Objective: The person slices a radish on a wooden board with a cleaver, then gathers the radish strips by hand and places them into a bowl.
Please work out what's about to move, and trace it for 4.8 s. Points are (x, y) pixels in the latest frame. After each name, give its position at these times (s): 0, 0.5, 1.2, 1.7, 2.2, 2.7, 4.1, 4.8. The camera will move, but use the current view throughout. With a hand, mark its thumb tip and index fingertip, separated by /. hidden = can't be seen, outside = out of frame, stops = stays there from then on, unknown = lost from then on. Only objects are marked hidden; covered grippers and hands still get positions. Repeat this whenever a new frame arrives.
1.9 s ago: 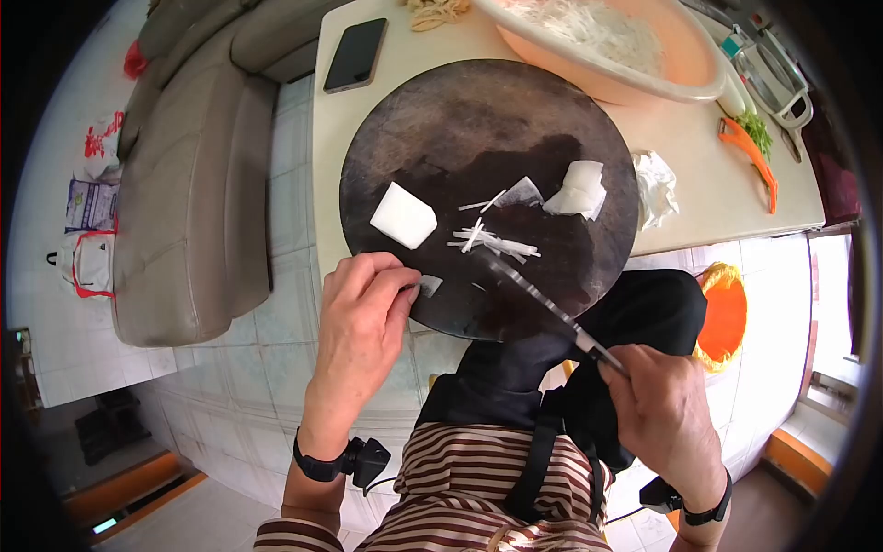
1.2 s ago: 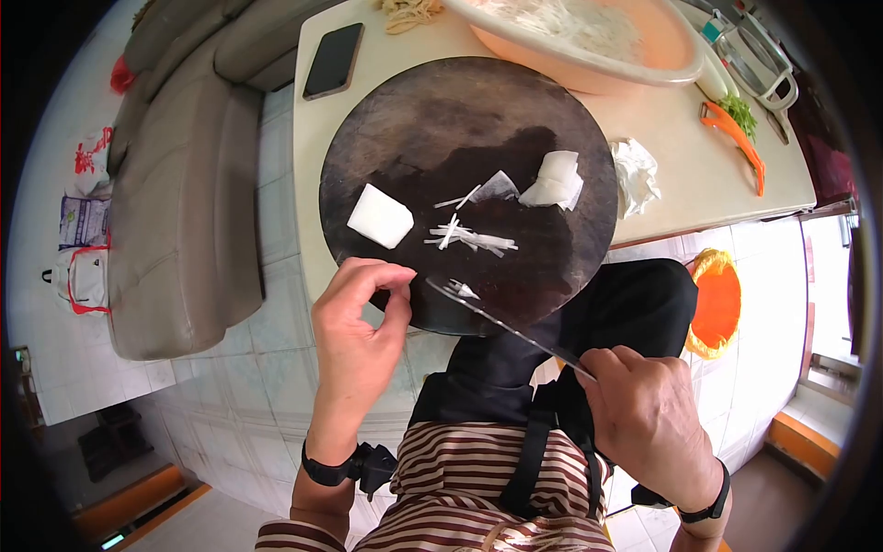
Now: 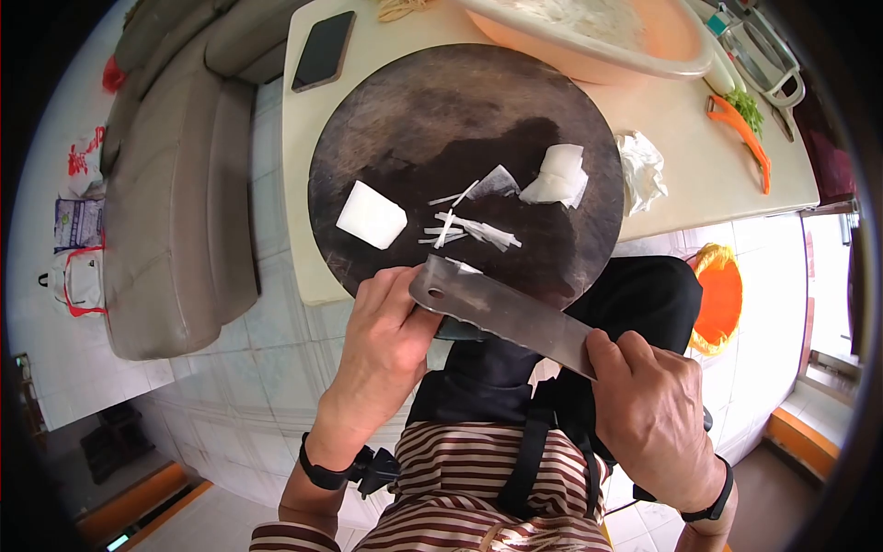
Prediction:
steel cleaver: (513, 315) (498, 301) (480, 303) (494, 315) (499, 318) (495, 324) (482, 315) (489, 337)
small thin radish slice: (462, 268) (456, 263) (446, 257) (455, 269) (455, 274) (455, 279) (443, 270) (449, 293)
left hand: (418, 320)/(441, 295) (428, 323)/(442, 294) (420, 328)/(441, 302) (418, 327)/(436, 304) (420, 327)/(437, 302) (419, 327)/(434, 308) (418, 337)/(430, 315) (418, 340)/(428, 316)
right hand: (604, 375)/(598, 344) (598, 365)/(600, 353) (577, 369)/(576, 327) (591, 379)/(579, 359) (590, 382)/(580, 360) (590, 393)/(591, 371) (577, 389)/(577, 367) (584, 408)/(585, 392)

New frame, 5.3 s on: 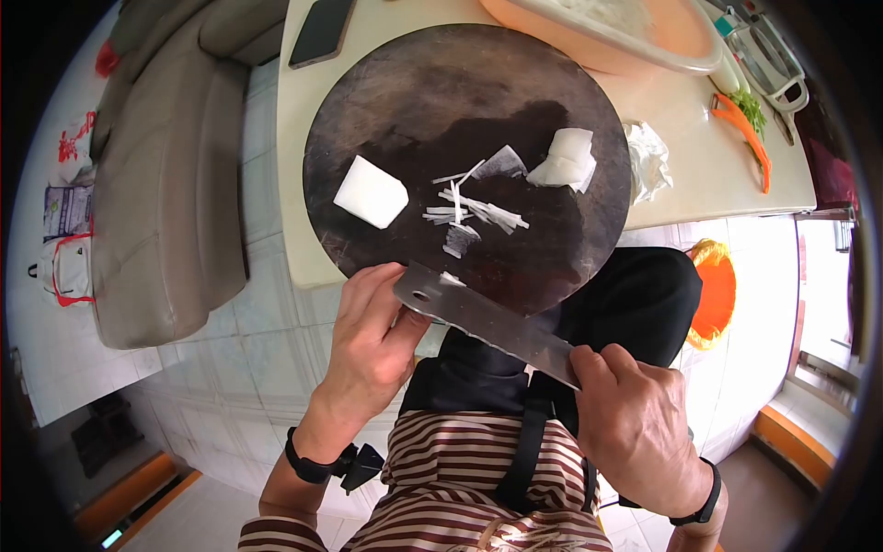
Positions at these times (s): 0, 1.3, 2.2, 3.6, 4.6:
steel cleaver: (494, 324) (548, 286) (587, 276) (585, 300) (581, 300)
left hand: (411, 323)/(428, 299) (382, 247)/(431, 213) (474, 208)/(480, 152) (470, 211)/(486, 168) (475, 208)/(497, 170)
right hand: (590, 398)/(591, 378) (581, 376)/(578, 405) (604, 343)/(593, 366) (603, 365)/(600, 393) (602, 364)/(595, 386)

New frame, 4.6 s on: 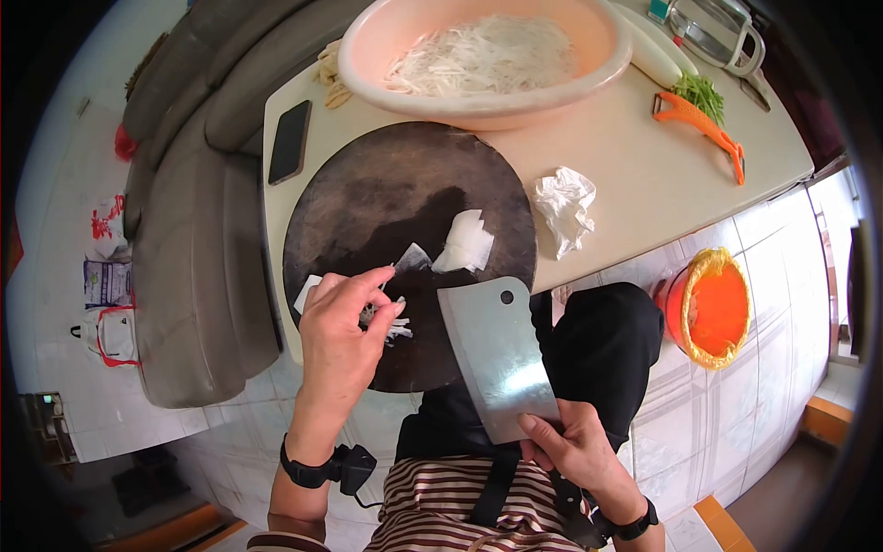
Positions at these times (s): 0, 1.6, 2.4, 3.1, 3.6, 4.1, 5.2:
steel cleaver: (501, 363) (450, 367) (419, 387) (425, 384) (432, 392) (434, 395) (394, 402)
translucent triangular radish slice: (413, 258) (333, 349) (362, 365) (364, 366) (374, 368) (366, 362) (390, 364)
left hand: (383, 304)/(391, 273) (310, 360)/(306, 355) (349, 387)/(342, 376) (345, 394)/(350, 372) (358, 382)/(351, 373) (356, 382)/(349, 370) (382, 415)/(382, 400)
right hand: (522, 419)/(525, 439) (479, 440)/(481, 457) (468, 449)/(458, 421) (472, 457)/(459, 424) (478, 454)/(472, 435) (482, 454)/(477, 434) (474, 453)/(446, 400)

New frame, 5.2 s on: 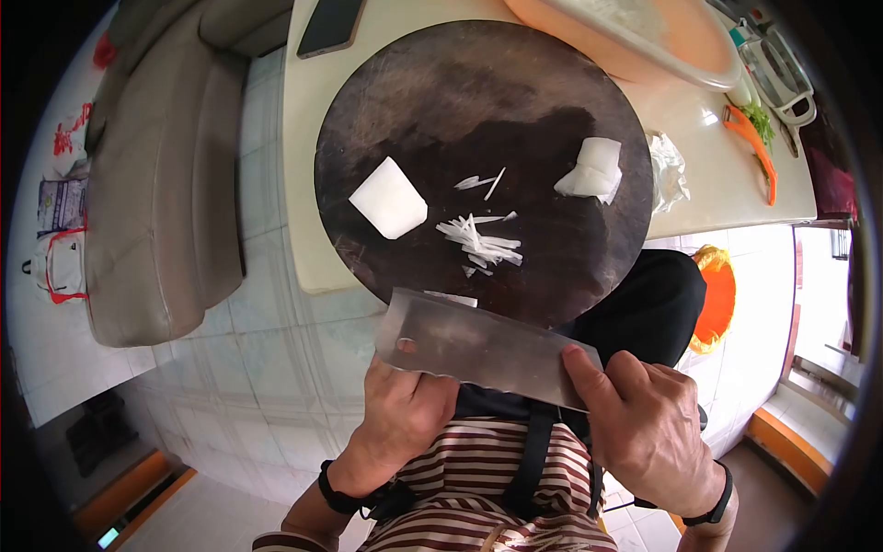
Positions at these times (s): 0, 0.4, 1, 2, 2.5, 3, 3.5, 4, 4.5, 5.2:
steel cleaver: (491, 352) (490, 345) (457, 342) (441, 339) (439, 337) (422, 314) (423, 343) (446, 327) (476, 325) (421, 318)
translucent triangular radish slice: (453, 299) (452, 302) (454, 303) (455, 309) (459, 311) (466, 301) (463, 317) (472, 300) hidden hidden
left hand: (442, 367)/(453, 348) (442, 364)/(453, 346) (442, 365)/(457, 349) (439, 370)/(455, 355) (439, 368)/(451, 355) (441, 365)/(452, 348) (436, 373)/(452, 360) (450, 360)/(456, 342) (459, 354)/(471, 324) (454, 354)/(468, 324)
right hand: (595, 413)/(579, 350) (594, 396)/(576, 337) (573, 394)/(550, 334) (553, 391)/(529, 332) (558, 393)/(542, 333) (542, 381)/(523, 325) (538, 397)/(514, 341) (562, 400)/(543, 336) (592, 372)/(568, 326) (551, 355)/(531, 321)

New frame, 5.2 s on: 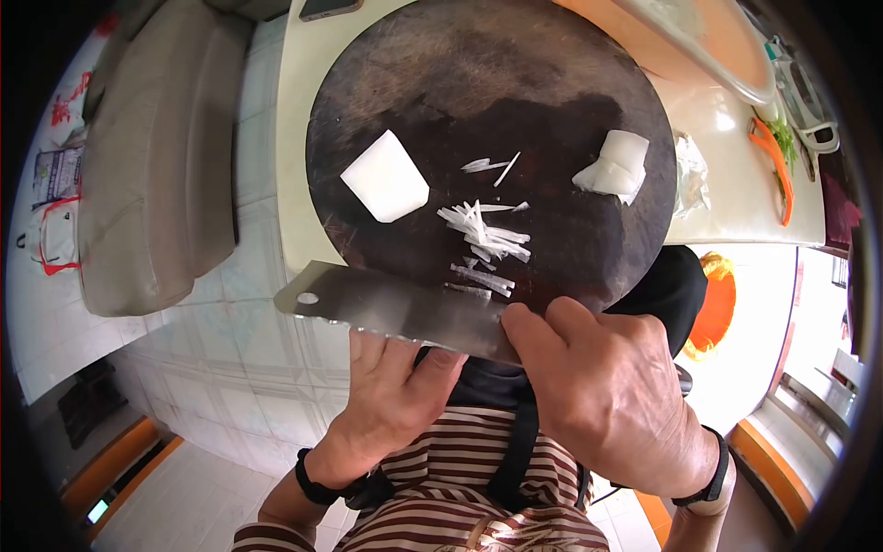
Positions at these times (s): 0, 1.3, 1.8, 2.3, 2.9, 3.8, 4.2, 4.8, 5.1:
steel cleaver: (414, 315) (528, 282) (598, 208) (555, 284) (588, 312) (531, 322) (564, 328) (490, 332) (480, 339)
bunch of white radish strips: (484, 233) (484, 233) (484, 233) (488, 246) (493, 261) (508, 251) (545, 266) (463, 271) (451, 276)
left hand: (447, 350)/(465, 321) (460, 347)/(467, 304) (459, 272)/(462, 267) (400, 254)/(410, 213) (470, 296)/(490, 242) (442, 291)/(453, 250) (401, 273)/(401, 246) (421, 316)/(358, 247) (425, 368)/(342, 252)
right hand: (553, 366)/(535, 329) (599, 372)/(598, 350) (669, 309)/(670, 292) (651, 356)/(650, 331) (611, 386)/(602, 405) (553, 389)/(542, 414) (580, 394)/(566, 417) (509, 405)/(505, 426) (505, 403)/(499, 428)

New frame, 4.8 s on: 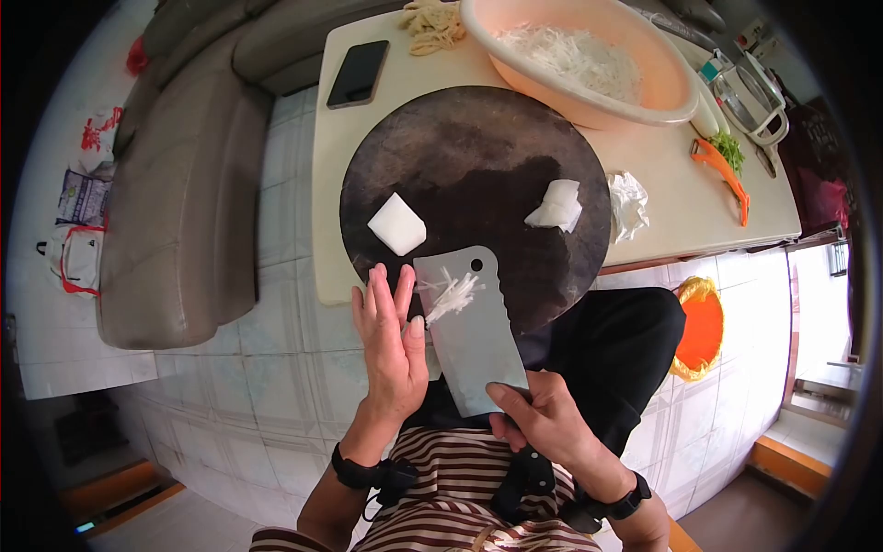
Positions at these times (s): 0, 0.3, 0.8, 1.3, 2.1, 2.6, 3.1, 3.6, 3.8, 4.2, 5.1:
steel cleaver: (472, 334) (465, 341) (459, 341) (492, 349) (704, 32) (655, 58) (659, 116) (707, 107) (706, 125) (707, 108) (568, 101)
bunch of white radish strips: (451, 295) (443, 300) (437, 304) (475, 304) hidden hidden hidden hidden hidden hidden hidden
left hand: (420, 321)/(378, 268) (422, 345)/(367, 271) (422, 353)/(353, 283) (365, 351)/(314, 274) (486, 274)/(465, 232) (489, 276)/(468, 241) stops
right hand: (491, 390)/(492, 414) (488, 389)/(487, 417) (483, 394)/(486, 418) (517, 400)/(512, 426) (728, 119)/(723, 114) (689, 107)/(690, 114) (714, 184)/(715, 154) (746, 175)/(753, 188) (747, 186)/(758, 205) (744, 147)/(753, 162) (584, 184)/(559, 190)

